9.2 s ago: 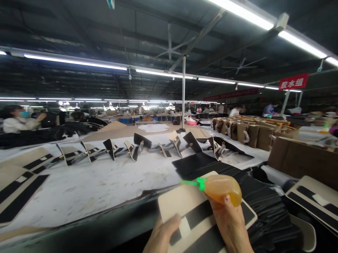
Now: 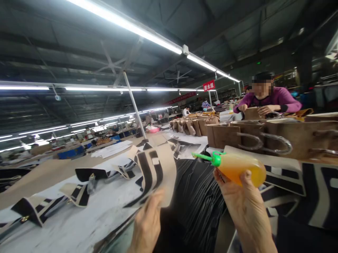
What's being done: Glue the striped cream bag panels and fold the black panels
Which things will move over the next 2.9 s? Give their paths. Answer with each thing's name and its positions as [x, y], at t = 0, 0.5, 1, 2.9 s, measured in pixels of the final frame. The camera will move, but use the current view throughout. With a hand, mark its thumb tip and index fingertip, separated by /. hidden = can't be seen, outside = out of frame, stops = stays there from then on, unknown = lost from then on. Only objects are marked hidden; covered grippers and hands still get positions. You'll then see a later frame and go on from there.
amber glue bottle with green nozzle: [239, 169] [195, 169] [195, 170] hidden
cream bag panel with black stripes: [155, 174] [148, 184] [144, 182] hidden
left hand: [156, 199]/[164, 193] [140, 216]/[151, 209] [139, 211]/[148, 205] unknown
right hand: [245, 167]/[239, 156] [194, 168]/[198, 165] [193, 170]/[198, 165] unknown

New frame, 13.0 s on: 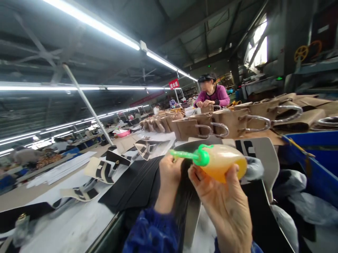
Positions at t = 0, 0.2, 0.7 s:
amber glue bottle with green nozzle: [221, 162] [219, 162] [156, 173]
cream bag panel with black stripes: hidden [156, 139] [126, 200]
right hand: [233, 159]/[217, 152] [232, 160]/[215, 150] [160, 168]/[159, 163]

